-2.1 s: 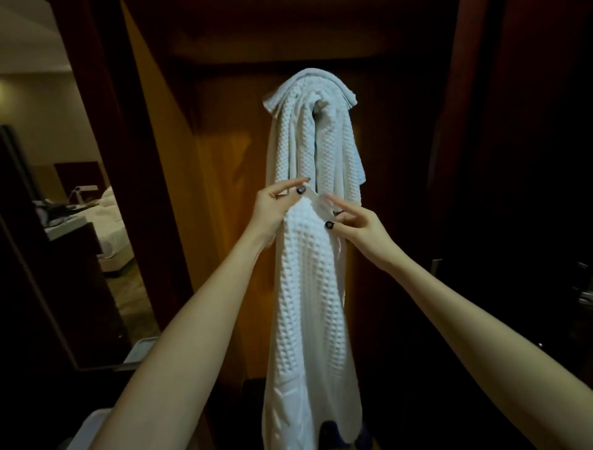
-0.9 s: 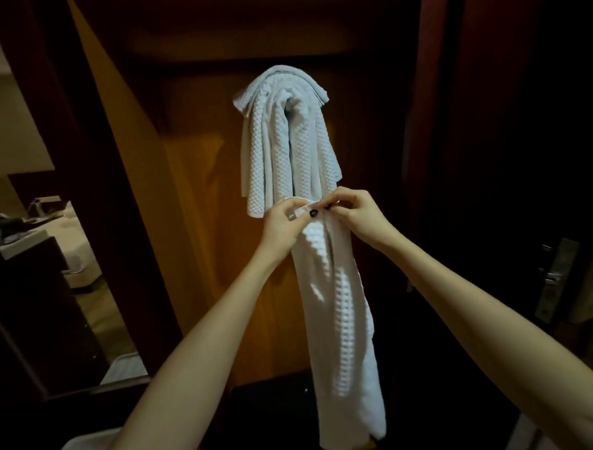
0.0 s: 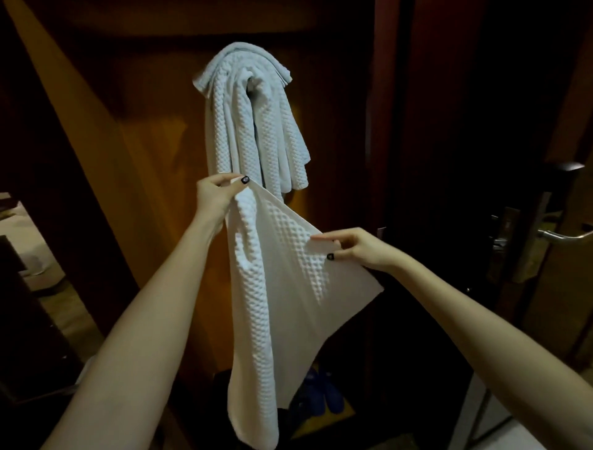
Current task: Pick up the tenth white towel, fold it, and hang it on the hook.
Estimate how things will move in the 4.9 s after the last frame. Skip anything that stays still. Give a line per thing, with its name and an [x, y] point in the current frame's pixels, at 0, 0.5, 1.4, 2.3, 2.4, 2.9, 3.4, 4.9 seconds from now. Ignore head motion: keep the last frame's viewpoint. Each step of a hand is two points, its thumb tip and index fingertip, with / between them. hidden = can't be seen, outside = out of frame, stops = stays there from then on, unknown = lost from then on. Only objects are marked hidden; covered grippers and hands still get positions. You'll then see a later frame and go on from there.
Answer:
white textured towel: [278, 302] [283, 291] [312, 328] [275, 325] [273, 325] [257, 309] [271, 327] [293, 340]
left hand: [248, 182]/[243, 179] [233, 185]/[231, 181] [260, 202]/[278, 211] [249, 206]/[247, 200] [244, 201]/[240, 196] [204, 194]/[201, 194] [199, 225]/[194, 225] [268, 232]/[265, 214]
right hand: [330, 256]/[311, 237] [332, 250]/[322, 250] [285, 200]/[300, 209] [280, 219]/[271, 208] [282, 221]/[276, 208] [308, 232]/[322, 240] [307, 205]/[314, 209] [263, 219]/[268, 217]

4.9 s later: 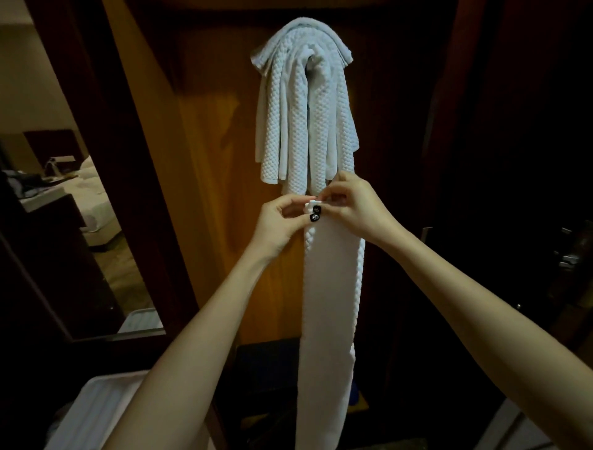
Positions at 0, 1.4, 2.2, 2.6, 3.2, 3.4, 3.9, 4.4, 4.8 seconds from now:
white textured towel: [330, 329] [354, 295] [367, 256] [370, 220] [352, 227] [349, 219] [345, 178] [344, 107] [344, 46]
left hand: [315, 218]/[314, 199] [322, 211]/[328, 186] [368, 164]/[372, 132] [360, 98]/[360, 72] [318, 101]/[318, 79] [307, 95]/[305, 74] [274, 58]/[273, 37] [238, 22]/[232, 2] [229, 21]/[228, 1]
right hand: [313, 204]/[317, 202] [348, 151]/[359, 157] [395, 124]/[405, 83] [391, 204]/[391, 168] [367, 243]/[371, 201] [370, 234]/[361, 205] [364, 180]/[355, 155] [372, 111]/[357, 88] [371, 31]/[359, 15]

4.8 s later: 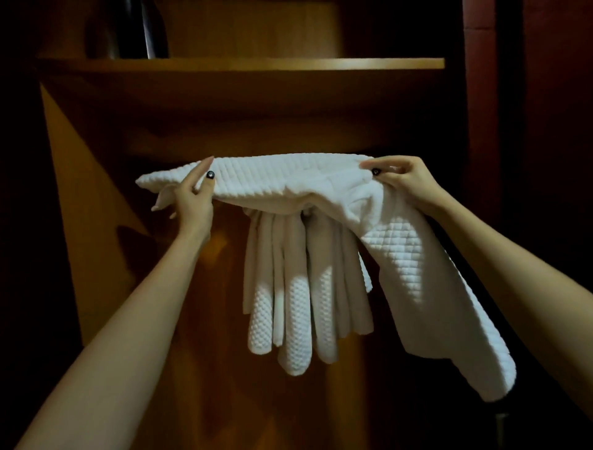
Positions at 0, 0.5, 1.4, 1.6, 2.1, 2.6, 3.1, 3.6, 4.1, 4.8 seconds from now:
white textured towel: [347, 193] [320, 148] [310, 150] [312, 150] [317, 154] [320, 156] [312, 167] [307, 162] [300, 161] [299, 161]
left hand: [211, 175]/[212, 157] [201, 160]/[195, 145] [284, 161]/[290, 148] [303, 161]/[308, 138] [304, 151]/[308, 141] [281, 146]/[289, 139] [282, 167]/[289, 151] [266, 186]/[268, 174] [256, 210]/[254, 195] [261, 243]/[244, 215]
right hand: [376, 177]/[361, 163] [343, 134]/[332, 124] [337, 170]/[335, 162] [314, 162]/[319, 154] [325, 164]/[313, 137] [347, 171]/[337, 158] [344, 198]/[337, 173] [352, 221]/[351, 195] [351, 203]/[347, 189] [352, 220]/[350, 199]

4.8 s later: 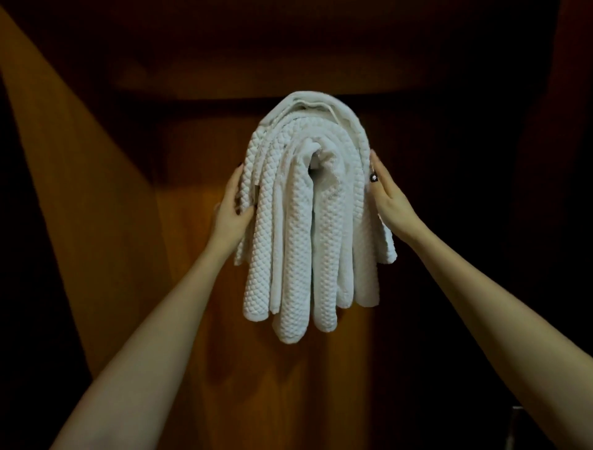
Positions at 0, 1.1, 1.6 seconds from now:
left hand: [261, 199]/[243, 166] [245, 215]/[242, 179] [254, 229]/[249, 192]
right hand: [371, 177]/[371, 152] [356, 190]/[367, 172] [357, 214]/[371, 192]

